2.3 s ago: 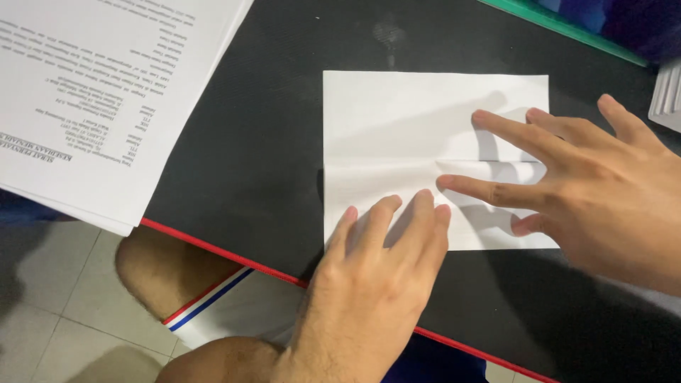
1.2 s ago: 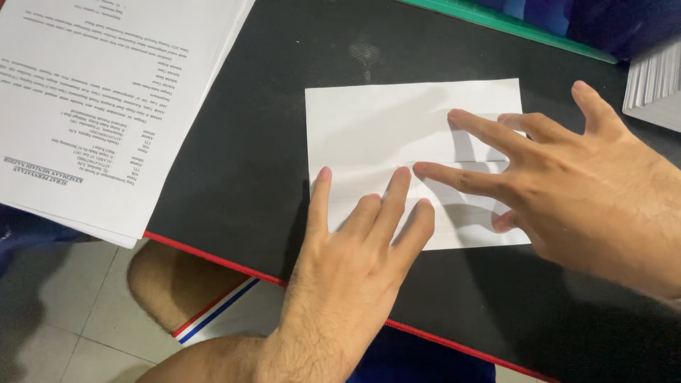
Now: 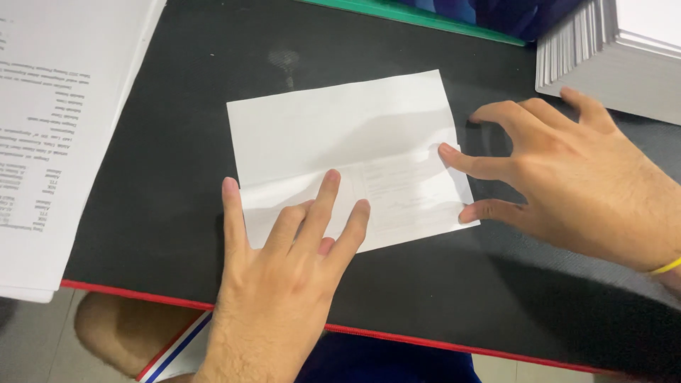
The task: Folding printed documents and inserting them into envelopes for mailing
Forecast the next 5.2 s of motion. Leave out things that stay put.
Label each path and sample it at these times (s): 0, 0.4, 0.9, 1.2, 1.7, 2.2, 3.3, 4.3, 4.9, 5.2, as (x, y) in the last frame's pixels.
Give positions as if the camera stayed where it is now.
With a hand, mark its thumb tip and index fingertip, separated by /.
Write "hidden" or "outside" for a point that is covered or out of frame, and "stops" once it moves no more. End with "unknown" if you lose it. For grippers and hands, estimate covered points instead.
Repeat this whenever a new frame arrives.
folded white printed sheet: (349, 166) (348, 169) (355, 171) (357, 171) (354, 175) (332, 185) (349, 173) (370, 169) stops
left hand: (325, 247)/(360, 204) (333, 250)/(357, 205) (319, 250)/(340, 205) (319, 246)/(247, 192) (265, 276)/(241, 202) (258, 283)/(230, 202) (258, 283)/(237, 202) (313, 171)/(287, 87) (299, 166)/(289, 95) (299, 167)/(296, 106)
right hand: (469, 217)/(450, 154) (471, 227)/(449, 161) (474, 226)/(455, 153) (479, 221)/(457, 150) (472, 222)/(454, 151) (391, 234)/(352, 168) (478, 226)/(460, 151) (470, 146)/(480, 158) (475, 134)/(478, 142) (475, 133)/(476, 138)

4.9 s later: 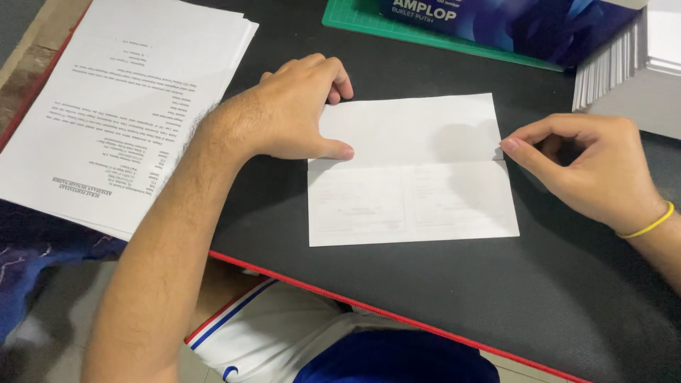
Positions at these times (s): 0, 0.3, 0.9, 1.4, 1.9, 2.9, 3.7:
folded white printed sheet: (406, 168) (406, 169) (410, 167) (425, 230) (395, 250) (389, 218) (391, 208)
left hand: (348, 159)/(346, 101) (348, 160)/(350, 111) (346, 144)/(355, 104) (366, 252)/(366, 268) (334, 264)/(350, 254) (468, 216)/(470, 202) (465, 218)/(463, 199)
right hand: (508, 143)/(511, 151) (508, 142)/(509, 146) (519, 134)/(517, 111) (663, 92)/(563, 71) (640, 237)/(548, 145) (487, 254)/(483, 228) (490, 226)/(479, 204)

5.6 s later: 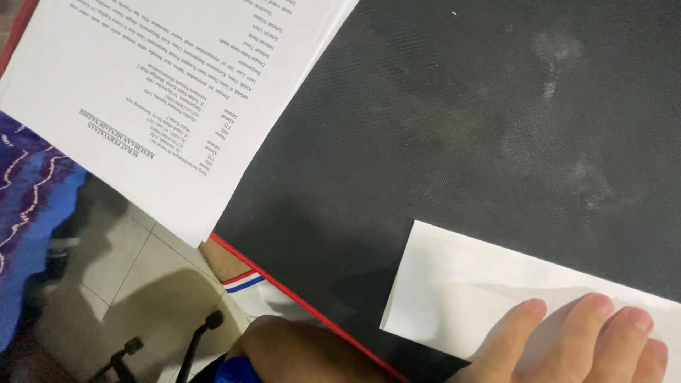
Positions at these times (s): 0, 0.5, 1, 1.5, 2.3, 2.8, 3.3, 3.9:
folded white printed sheet: hidden (545, 318) (552, 327) (570, 330) (571, 328) (596, 336) (573, 342) (555, 341)

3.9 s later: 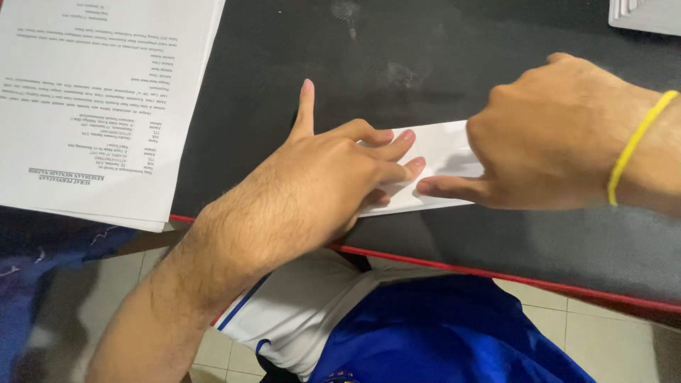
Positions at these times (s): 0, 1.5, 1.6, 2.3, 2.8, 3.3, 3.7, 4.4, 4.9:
folded white printed sheet: (415, 168) (432, 164) (429, 166) (426, 167) (424, 167) (423, 170) (424, 173) (430, 150) (430, 150)
left hand: (344, 196)/(415, 165) (327, 208)/(419, 190) (325, 221)/(419, 189) (415, 206)/(383, 196) (395, 207)/(374, 212) (298, 220)/(414, 201) (364, 257)/(417, 188) outside outside
right hand: (425, 192)/(537, 173) (545, 200)/(545, 149) (544, 199)/(547, 154) (537, 205)/(545, 167) (539, 198)/(546, 154) (542, 200)/(540, 163) (543, 197)/(529, 137) (552, 107)/(558, 109) (549, 100)/(554, 106)

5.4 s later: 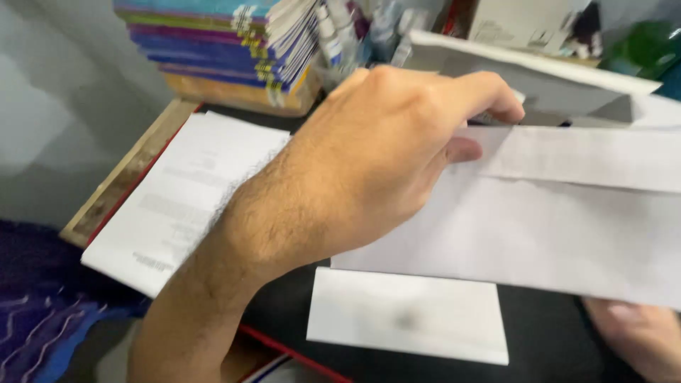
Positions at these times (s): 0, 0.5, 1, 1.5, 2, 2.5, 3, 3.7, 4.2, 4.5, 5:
folded white printed sheet: (406, 316) (406, 316) (406, 316) (406, 316) (406, 316) (406, 316) (406, 316) (404, 312) (460, 238) (441, 276) (389, 327)
white peel-and-seal envelope: (516, 213) outside outside outside (365, 358) outside outside outside outside outside outside
left hand: (467, 143)/(499, 132) outside/(324, 369) outside/(236, 373) (196, 381)/(214, 371) outside/(261, 373) outside outside outside outside outside outside
right hand: (562, 306)/(546, 264) outside/(455, 329) (442, 380)/(429, 313) outside/(419, 334) (445, 358)/(431, 340) outside/(413, 354) (441, 381)/outside (457, 340)/(469, 297) (504, 268)/(519, 265) (507, 270)/(530, 287) (458, 338)/(477, 347)

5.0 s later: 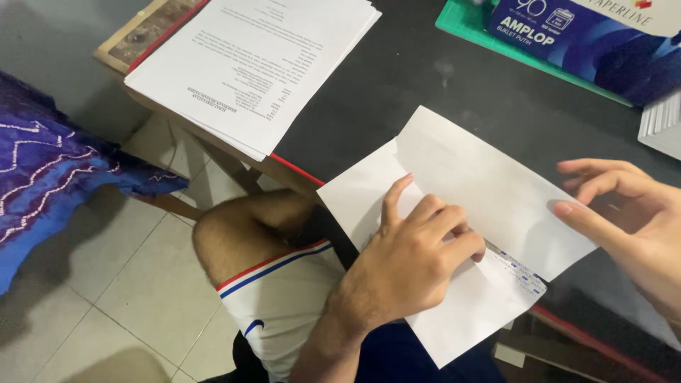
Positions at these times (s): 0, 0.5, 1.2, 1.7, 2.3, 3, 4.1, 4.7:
folded white printed sheet: (492, 191) (499, 202) (507, 201) (507, 236) (495, 227) hidden hidden hidden
white peel-and-seal envelope: (431, 250) (435, 244) (446, 247) (465, 253) (472, 248) (454, 215) (487, 248) (494, 255)
left hand: (452, 247)/(468, 257) (454, 252)/(486, 257) (468, 248)/(492, 262) (499, 261)/(511, 270) (521, 271)/(528, 274) (477, 223)/(490, 231) (428, 298)/(440, 224) (463, 306)/(476, 238)
right hand: (555, 210)/(577, 217) (542, 240)/(552, 183) (520, 249)/(531, 185) (517, 255)/(524, 225) (516, 279)/(525, 265) (541, 261)/(546, 187) (574, 215)/(552, 214) (508, 308)/(505, 248)

